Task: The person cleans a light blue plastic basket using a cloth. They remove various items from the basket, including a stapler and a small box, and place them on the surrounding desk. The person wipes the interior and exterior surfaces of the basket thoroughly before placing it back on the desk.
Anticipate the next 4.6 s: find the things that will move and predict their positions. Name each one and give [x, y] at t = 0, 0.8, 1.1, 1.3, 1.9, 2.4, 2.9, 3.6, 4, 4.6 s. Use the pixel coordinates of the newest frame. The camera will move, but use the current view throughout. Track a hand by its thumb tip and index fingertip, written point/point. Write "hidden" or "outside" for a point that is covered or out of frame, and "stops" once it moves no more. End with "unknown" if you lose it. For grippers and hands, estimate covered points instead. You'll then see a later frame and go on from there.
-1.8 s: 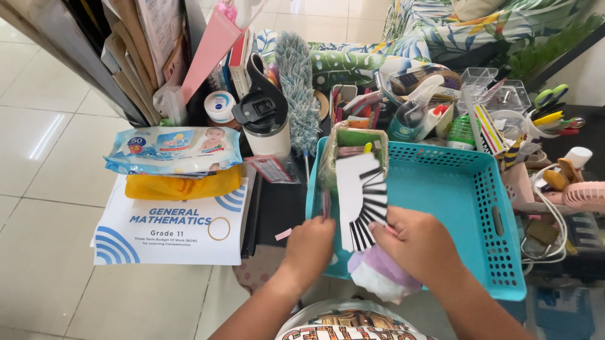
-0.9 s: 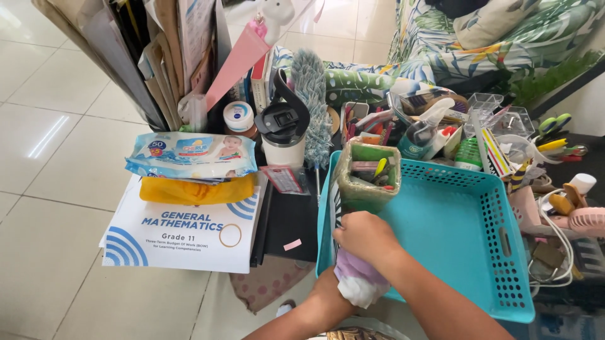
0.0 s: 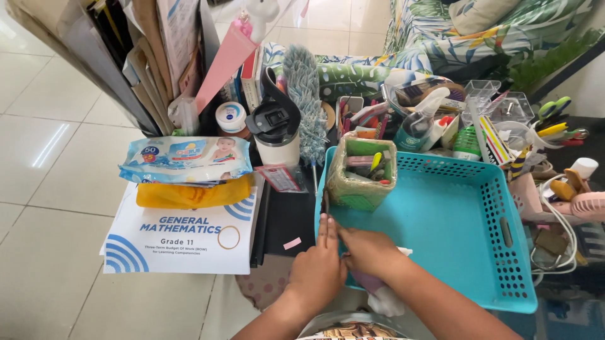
purple and white cleaning cloth: [380, 291] [368, 272] [365, 268] [363, 270] [386, 275] [381, 289] [362, 281] [391, 281] [379, 289] [334, 295]
black and white striped card: [327, 208] [327, 205] [326, 204] [324, 224] stops
clear packet with pink contents: [281, 178] [281, 178] [281, 178] [281, 178] [302, 187] [355, 207] [333, 216] [334, 224] stops
left hand: [342, 262]/[327, 221] [341, 259]/[327, 214] [340, 247]/[323, 205] [299, 200]/[274, 166] [285, 195]/[284, 199] [351, 275]/[353, 236] [329, 235]/[316, 208] [298, 245]/[302, 243] [285, 239]/[285, 235] [233, 242]/[233, 241]
right hand: [348, 261]/[335, 227] [343, 238]/[331, 206] [341, 242]/[333, 216] [337, 255]/[337, 214] [355, 250]/[363, 231] [357, 231]/[347, 221] [343, 230]/[339, 228] [357, 235]/[365, 225] [357, 246]/[353, 228] [311, 259]/[307, 243]

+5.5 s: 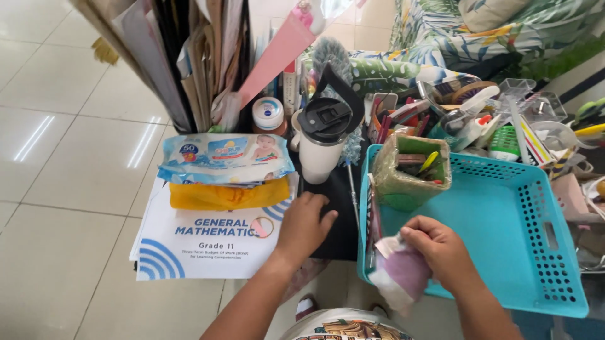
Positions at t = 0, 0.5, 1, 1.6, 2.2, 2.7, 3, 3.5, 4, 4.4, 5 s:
purple and white cleaning cloth: [402, 272] [485, 311] [477, 305] [548, 274] outside outside outside outside outside outside outside
light blue plastic basket: [471, 229] [463, 218] [446, 224] [443, 216] [430, 209] stops
looped white cable: [599, 229] [599, 229] [599, 229] [599, 229] [599, 229] outside [602, 235] [548, 213] [577, 182] outside [579, 179]
clear makeup palette case: hidden outside outside outside outside outside outside outside outside outside [598, 203]
left hand: [333, 214]/[325, 201] [376, 212]/[370, 205] [366, 220]/[353, 208] [531, 255]/[531, 234] [565, 217]/[565, 172] [569, 221]/[595, 215] [570, 208]/[576, 201] [557, 177]/[552, 171] [564, 157]/[555, 158] [594, 145]/[582, 147] outside
right hand: [408, 229]/[405, 237] [486, 271]/[488, 262] [477, 264]/[476, 258] [594, 273]/[557, 256] outside outside outside outside outside outside outside

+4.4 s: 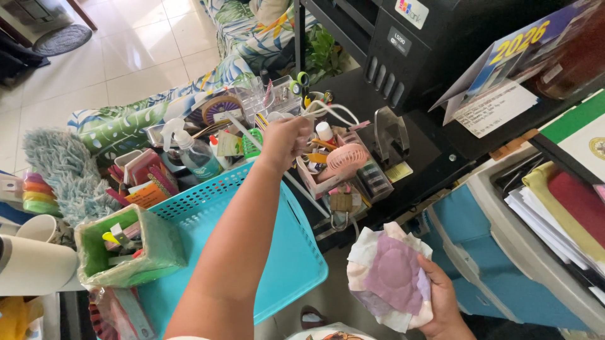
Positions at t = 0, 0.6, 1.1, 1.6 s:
purple and white cleaning cloth: [390, 275] [399, 282] [394, 268] [389, 256]
looped white cable: [331, 113] [329, 147] [322, 148] [322, 148]
clear makeup palette case: [373, 176] [363, 154] [356, 139] [369, 134]
left hand: [306, 121]/[305, 125] [392, 183]/[390, 176] [384, 182]/[386, 180] [392, 181]/[398, 176]
right hand: [420, 255]/[396, 249] [433, 266]/[413, 253] [429, 256]/[406, 249] [422, 245]/[401, 236]

